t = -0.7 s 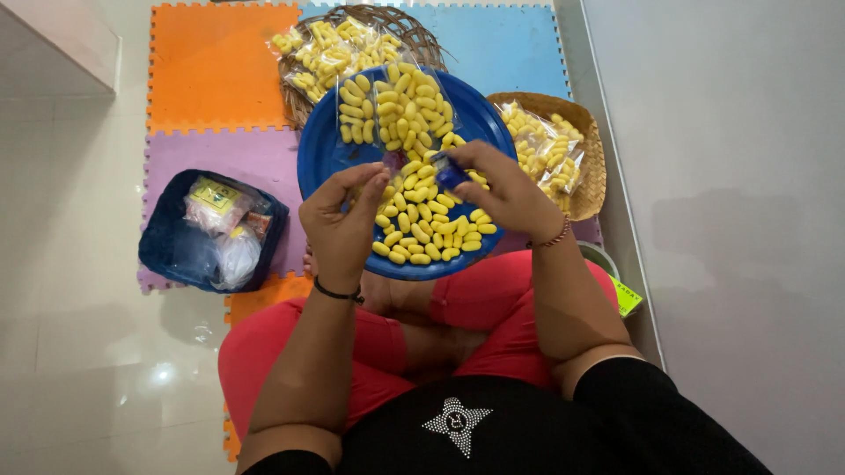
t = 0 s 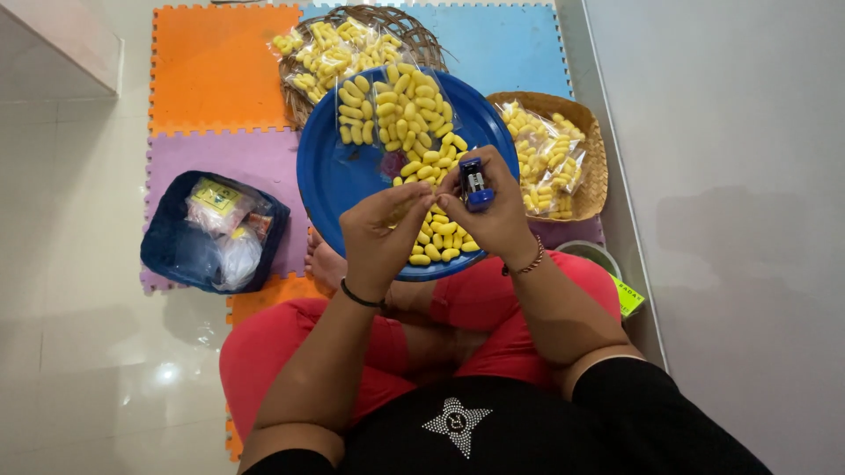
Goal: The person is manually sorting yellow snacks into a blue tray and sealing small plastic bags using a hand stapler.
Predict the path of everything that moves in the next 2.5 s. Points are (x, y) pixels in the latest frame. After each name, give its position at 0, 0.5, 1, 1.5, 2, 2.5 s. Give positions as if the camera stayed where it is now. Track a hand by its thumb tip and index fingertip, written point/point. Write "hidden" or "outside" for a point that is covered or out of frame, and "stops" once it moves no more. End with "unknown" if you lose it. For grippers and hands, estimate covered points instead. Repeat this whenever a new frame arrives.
left hand: (429, 197)/(423, 183) (428, 197)/(428, 191) (434, 198)/(432, 191) (442, 209)/(434, 181) (432, 211)/(432, 199) (422, 196)/(422, 186)
right hand: (436, 195)/(457, 175) (441, 194)/(463, 175) (443, 196)/(461, 171) (444, 196)/(461, 176) (441, 197)/(457, 175) (446, 190)/(466, 155)

